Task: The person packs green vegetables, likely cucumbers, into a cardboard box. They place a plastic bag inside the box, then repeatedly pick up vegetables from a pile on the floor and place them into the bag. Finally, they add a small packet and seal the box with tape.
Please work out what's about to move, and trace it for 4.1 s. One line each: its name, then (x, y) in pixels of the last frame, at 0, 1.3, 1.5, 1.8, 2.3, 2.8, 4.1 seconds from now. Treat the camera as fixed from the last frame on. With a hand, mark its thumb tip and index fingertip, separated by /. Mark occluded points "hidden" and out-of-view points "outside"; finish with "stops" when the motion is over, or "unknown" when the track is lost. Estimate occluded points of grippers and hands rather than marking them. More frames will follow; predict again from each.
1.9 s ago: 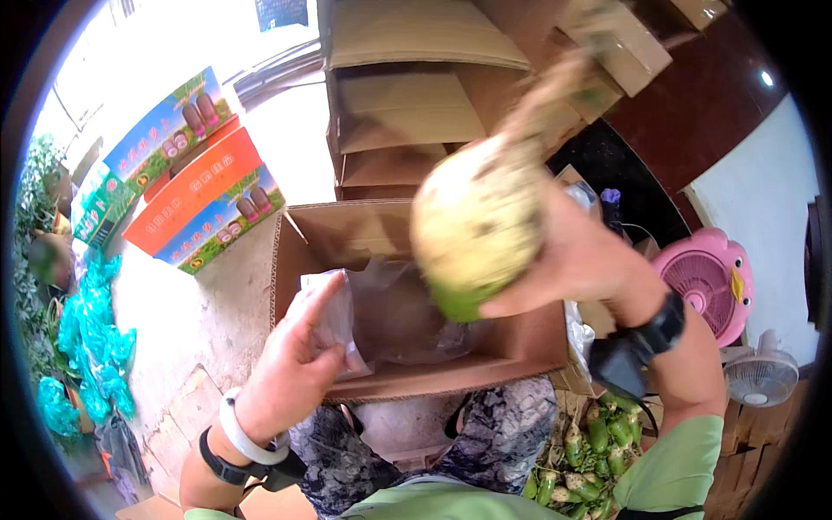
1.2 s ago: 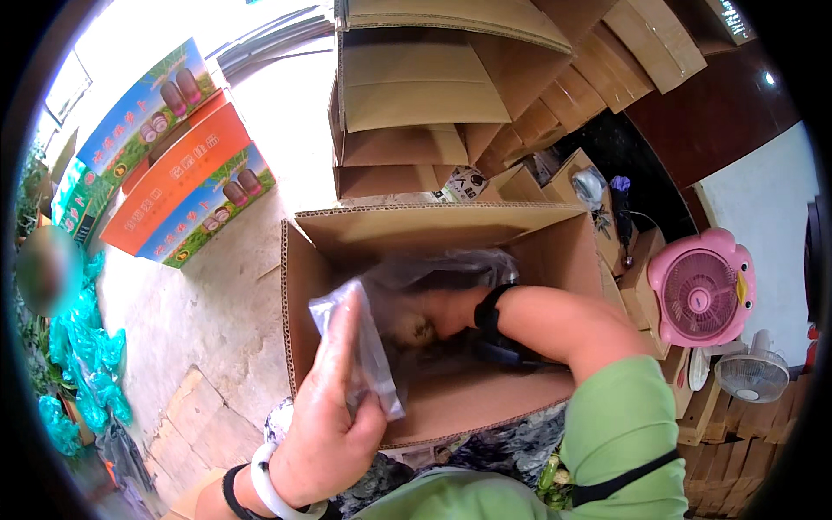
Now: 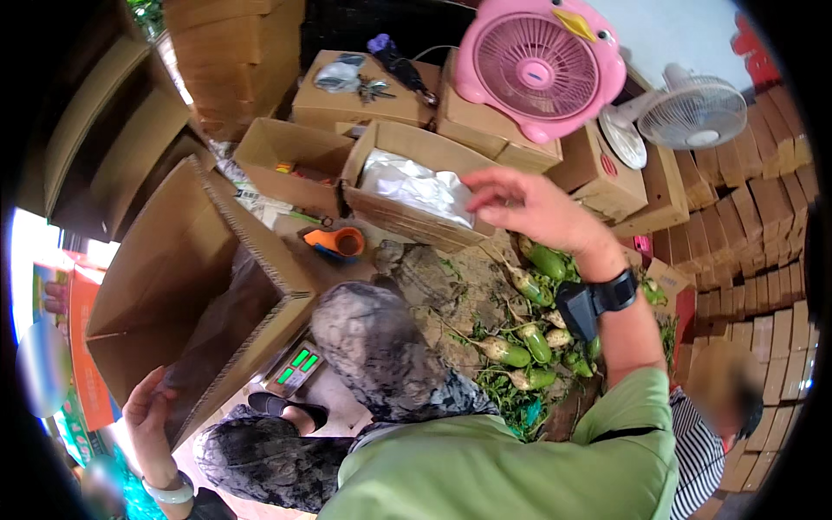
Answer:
green radish with a white tip: hidden (534, 253) (531, 253) (531, 255) (544, 261) (469, 313) (469, 313)
clear plastic bag: (214, 331) (151, 371) (152, 382) (150, 392) (150, 379) (151, 367) (154, 373)
left hand: (161, 396)/(158, 369) (124, 385)/(118, 368) (123, 389)/(116, 372) (122, 395)/(115, 377) (124, 391)/(119, 375) (130, 385)/(125, 367) (131, 388)/(127, 370)
right hand: (484, 221)/(468, 191) (554, 246)/(555, 241) (549, 241)/(549, 236) (543, 242)/(545, 241) (534, 282)/(532, 278) (462, 355)/(459, 354) (458, 348)/(458, 357)

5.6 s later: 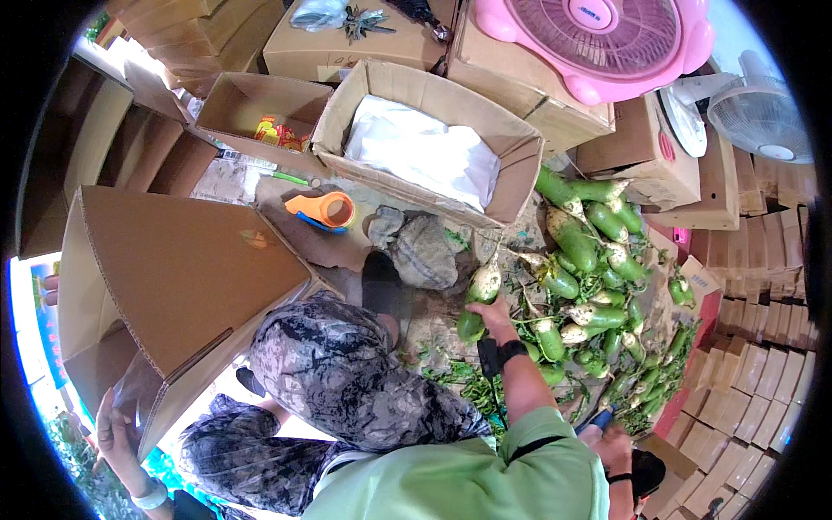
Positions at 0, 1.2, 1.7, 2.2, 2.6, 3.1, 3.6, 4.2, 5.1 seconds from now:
green radish with a white tip: (480, 299) (509, 334) (554, 281) (87, 360) (213, 327) (219, 307) (226, 288) stops
clear plastic bag: (135, 390) (157, 360) (155, 374) (131, 410) (111, 399) (117, 385) (159, 347) (149, 362) (122, 388)
left hand: (111, 410)/(105, 389) (116, 408)/(111, 387) (123, 428)/(109, 394) (145, 446)/(111, 399) (135, 438)/(98, 391) (138, 437)/(116, 389) (134, 421)/(111, 380) (125, 390)/(120, 373) (106, 397)/(100, 384)
right hand: (467, 306)/(484, 291) (502, 351)/(519, 315) (556, 344)/(558, 247) (120, 423)/(74, 362) (230, 326)/(196, 315) (218, 276)/(216, 264) unknown

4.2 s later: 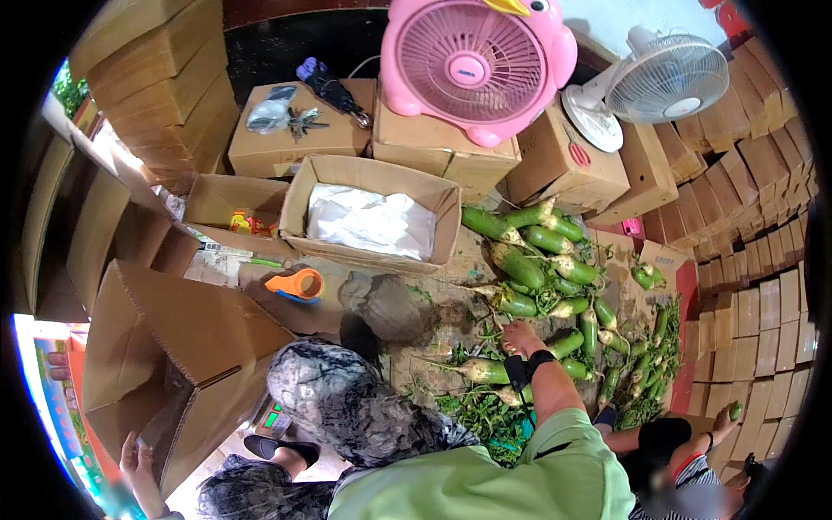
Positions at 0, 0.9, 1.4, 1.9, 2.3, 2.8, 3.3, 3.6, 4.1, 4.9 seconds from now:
thick green radish: (517, 265) (517, 265) (509, 262) (486, 272) (462, 269) (465, 284) (483, 310) (507, 280) hidden (181, 406)
clear plastic bag: (161, 422) (136, 449) (137, 451) (140, 459) (136, 459) (137, 453) (162, 428) (175, 398) (152, 425) (132, 437)
left hand: (141, 445)/(135, 432) (122, 456)/(114, 445) (123, 456)/(116, 445) (122, 459)/(117, 448) (122, 459)/(115, 447) (124, 462)/(118, 449) (136, 449)/(128, 432) (147, 462)/(133, 429) (154, 470)/(130, 430) (144, 472)/(121, 434)
right hand: (505, 338)/(503, 335) (536, 298)/(541, 283) (519, 281)/(525, 277) (505, 282)/(509, 287) (470, 262)/(489, 263) (462, 268)/(476, 269) (502, 307)/(496, 293) (540, 268)/(529, 255) (80, 431)/(38, 270) (219, 399)/(184, 378)

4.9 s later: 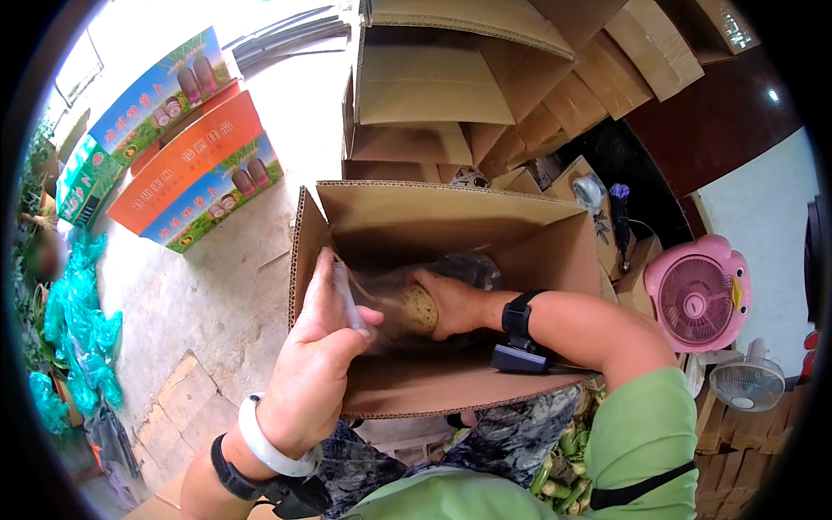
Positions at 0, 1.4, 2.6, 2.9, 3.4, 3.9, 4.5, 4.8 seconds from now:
thick green radish: (410, 309) (441, 320) stops
long green radish: hidden hidden (603, 433) (603, 433) (603, 433) (594, 433) (587, 431) (577, 416)
clear plastic bag: (397, 296) (442, 325) (307, 255) (279, 251) (261, 251) (283, 253) (273, 271) (295, 275)
left hand: (367, 345)/(335, 260) (378, 349)/(369, 259) (278, 236)/(280, 213) (259, 239)/(263, 216) (235, 236)/(242, 215) (260, 232)/(265, 214) (241, 250)/(246, 222) (257, 256)/(262, 229)
right hand: (434, 335)/(410, 284) (528, 338)/(536, 319) (514, 459)/(515, 460) (568, 456)/(571, 455) (578, 446)/(583, 446) (575, 455)/(575, 452) (570, 442)/(567, 444) (556, 431)/(554, 431)

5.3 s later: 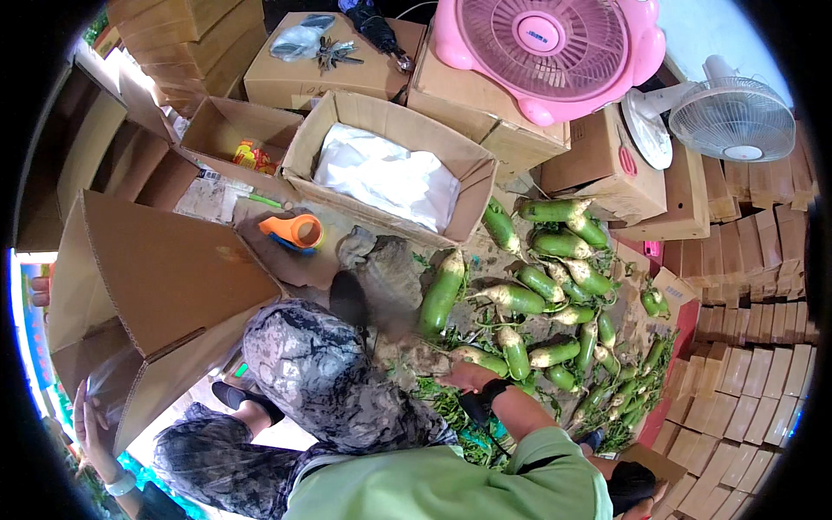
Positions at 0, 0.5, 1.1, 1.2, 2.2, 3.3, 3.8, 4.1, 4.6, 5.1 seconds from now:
long green radish: (442, 292) (452, 294) (464, 329) (487, 328) (76, 351) (181, 297) (181, 297) (181, 297) hidden hidden
clear plastic bag: (112, 383) (117, 380) (126, 374) (134, 353) (105, 394) (103, 391) (137, 354) (137, 348) (104, 363) (99, 363)
left hand: (86, 404)/(82, 381) (87, 404)/(82, 383) (88, 400)/(85, 379) (90, 397)/(87, 377) (109, 425)/(83, 376) (106, 423)/(85, 378) (96, 405)/(90, 377) (93, 395)/(88, 371) (86, 395)/(84, 370) (83, 393)/(82, 370)
right hand: (444, 379)/(451, 383) (446, 300)/(470, 295) (465, 332)/(470, 316) (489, 339)/(487, 320) (102, 383)/(68, 344) (180, 310)/(189, 291) (278, 285)/(288, 242) (505, 320)/(492, 300) (466, 362)/(463, 356) (475, 381)/(474, 380)

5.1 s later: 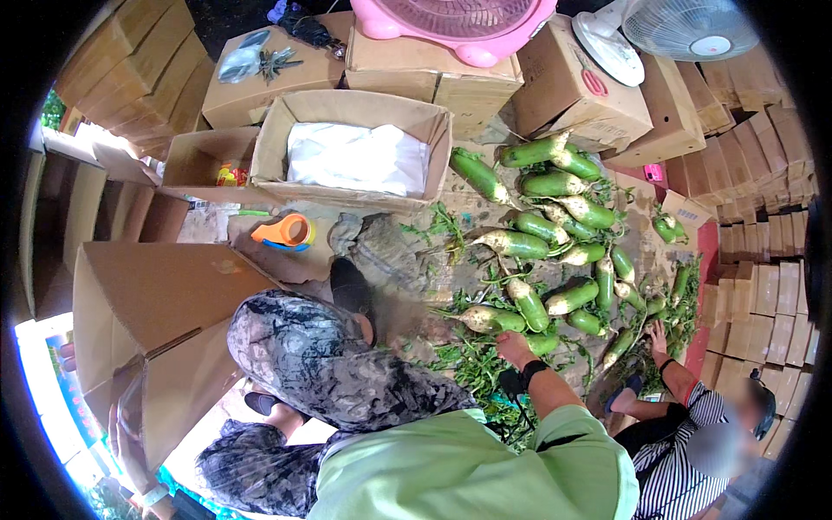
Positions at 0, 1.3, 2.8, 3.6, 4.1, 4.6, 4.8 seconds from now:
tapered green radish: (478, 175) hidden (467, 259) (448, 253) stops
clear plastic bag: (127, 396) (138, 435) (141, 412) (143, 407) (145, 404) (145, 420) (145, 420)
left hand: (116, 426)/(114, 406) (121, 441)/(115, 424) (124, 432)/(117, 414) (121, 430)/(115, 411) (123, 431)/(117, 411) (125, 437)/(116, 418) (126, 442)/(120, 421)
right hand: (495, 343)/(495, 342) (456, 161)/(457, 155) (448, 300)/(453, 306) (435, 333)/(430, 330) (456, 257)/(470, 246) (431, 259)/(437, 253) (438, 289)/(443, 285)

